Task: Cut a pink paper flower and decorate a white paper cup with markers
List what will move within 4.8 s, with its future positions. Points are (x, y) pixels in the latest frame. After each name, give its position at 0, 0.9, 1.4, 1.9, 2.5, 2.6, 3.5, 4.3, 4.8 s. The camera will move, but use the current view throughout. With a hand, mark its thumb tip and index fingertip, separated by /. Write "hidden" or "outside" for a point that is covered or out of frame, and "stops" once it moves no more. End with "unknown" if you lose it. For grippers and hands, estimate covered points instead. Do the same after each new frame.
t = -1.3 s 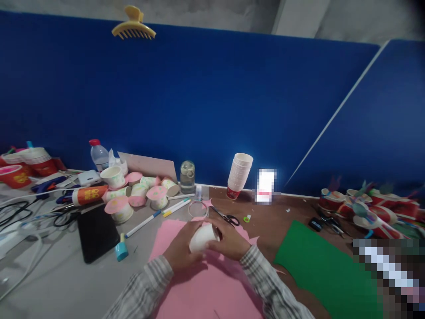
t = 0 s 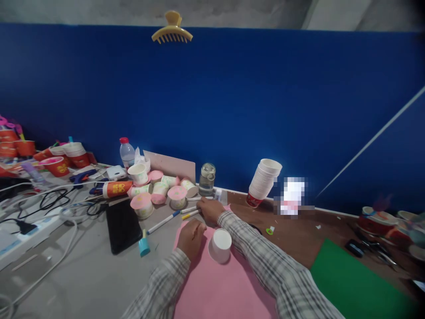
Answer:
white marker: (193, 199) (193, 199) (193, 199) (193, 199) (193, 199) (193, 199) (193, 199) (190, 209) (198, 199)
yellow-capped marker: (191, 214) (191, 214) (191, 214) (191, 214) (191, 214) (191, 214) (191, 214) (190, 214) (194, 199)
teal-capped marker: (189, 210) (189, 210) (189, 210) (189, 210) (189, 210) (189, 210) (189, 210) (190, 212) (197, 202)
small glue bottle: (218, 195) (218, 195) (218, 195) (245, 205) (226, 195) (221, 192) (219, 187) stops
right hand: (201, 210)/(199, 207) (201, 212)/(195, 200) (197, 213)/(196, 207) (236, 192)/(236, 191) (234, 197)/(233, 195) (229, 192)/(229, 191) (209, 208)/(206, 204) (198, 210)/(196, 205) (207, 206)/(206, 202)

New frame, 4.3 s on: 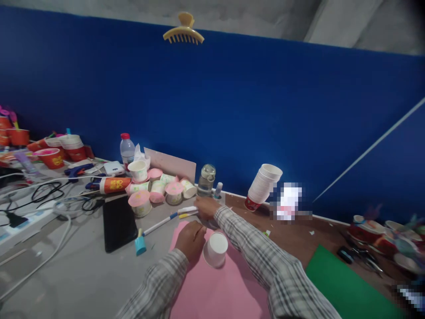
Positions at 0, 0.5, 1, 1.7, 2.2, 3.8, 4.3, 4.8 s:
white marker: (188, 209) (197, 200) (222, 217) (265, 236) (265, 259) (229, 245) (204, 220) (239, 265)
yellow-capped marker: (188, 214) (194, 200) (220, 216) (232, 219) stops
teal-capped marker: (189, 212) (198, 203) (224, 224) (242, 233) (253, 230) stops
left hand: (205, 227)/(205, 236) (204, 227)/(205, 234) (204, 227)/(204, 234) (211, 232)/(213, 222) (228, 256)/(233, 244) (229, 261)/(233, 266) (195, 215)/(203, 227) (229, 264)/(234, 262)
right hand: (197, 211)/(194, 205) (206, 207)/(205, 203) (224, 221)/(226, 218) (247, 233)/(237, 235) (249, 246)/(240, 242) unknown

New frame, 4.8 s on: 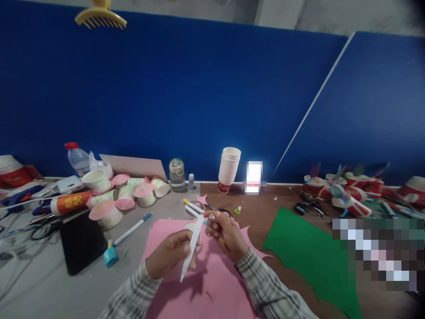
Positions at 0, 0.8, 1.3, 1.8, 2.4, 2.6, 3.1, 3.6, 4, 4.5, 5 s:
white paper cup: (191, 229) (191, 229) (187, 240) (189, 239) (191, 237) (188, 239) (190, 241) (190, 240) (189, 240) (185, 232) (186, 239)
white marker: (192, 247) (201, 257) (216, 213) (219, 221) (219, 243) (214, 247) (216, 245) (216, 247) (214, 249) (224, 223) (208, 253)
left hand: (190, 249)/(197, 246) (202, 263)/(204, 265) (184, 258)/(183, 212) unknown
right hand: (218, 210)/(204, 212) (202, 246)/(197, 245) (219, 215)/(215, 205) (217, 218)/(213, 218) (208, 232)/(200, 232) (204, 239)/(196, 233) (206, 238)/(199, 230) (206, 240)/(198, 233) (205, 243)/(198, 234) (219, 216)/(214, 210) (197, 245)/(195, 233)

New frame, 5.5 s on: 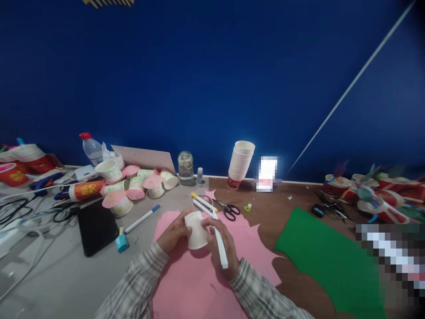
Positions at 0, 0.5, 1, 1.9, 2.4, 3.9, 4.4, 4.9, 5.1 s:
right hand: (210, 234)/(206, 222) (213, 234)/(211, 227) (211, 234)/(209, 227) (213, 234)/(210, 228) (211, 234)/(208, 229) (209, 240)/(206, 234) (212, 238)/(209, 232) stops

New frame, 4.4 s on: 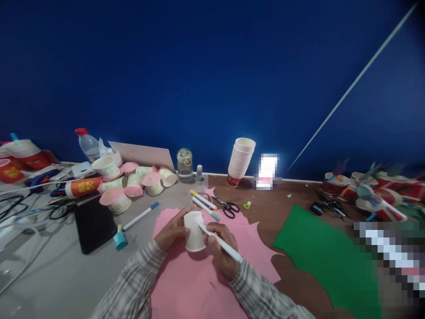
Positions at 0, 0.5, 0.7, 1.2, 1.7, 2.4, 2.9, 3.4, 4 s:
white paper cup: (195, 231) (195, 231) (195, 231) (195, 229) (198, 222) (196, 224) stops
white marker: (221, 243) (223, 239) (222, 240) (226, 234) (220, 237) (220, 243) stops
left hand: (190, 230)/(193, 203) (188, 230)/(192, 203) (189, 231)/(193, 203) (187, 230)/(193, 204) (191, 221)/(193, 206) (197, 230)/(197, 208) (196, 232)/(199, 210) stops
right hand: (211, 236)/(208, 230) (214, 231)/(210, 227) (212, 232)/(209, 227) (221, 224)/(214, 214) (212, 230)/(209, 216) (208, 238)/(206, 221) (209, 235)/(206, 226) stops

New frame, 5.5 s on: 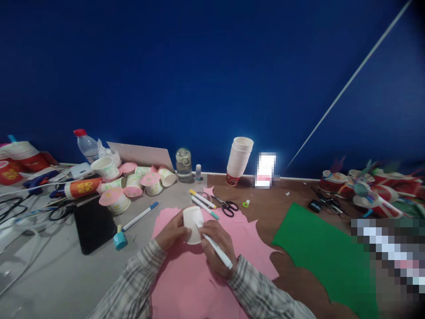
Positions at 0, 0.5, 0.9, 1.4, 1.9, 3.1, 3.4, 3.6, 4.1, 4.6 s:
white marker: (216, 249) (216, 248) (221, 241) (219, 246) stops
right hand: (204, 239)/(199, 232) (204, 238)/(199, 231) (210, 233)/(206, 225) (206, 236)/(202, 228) (207, 236)/(203, 229) (212, 241)/(204, 223) (207, 236)/(204, 225) stops

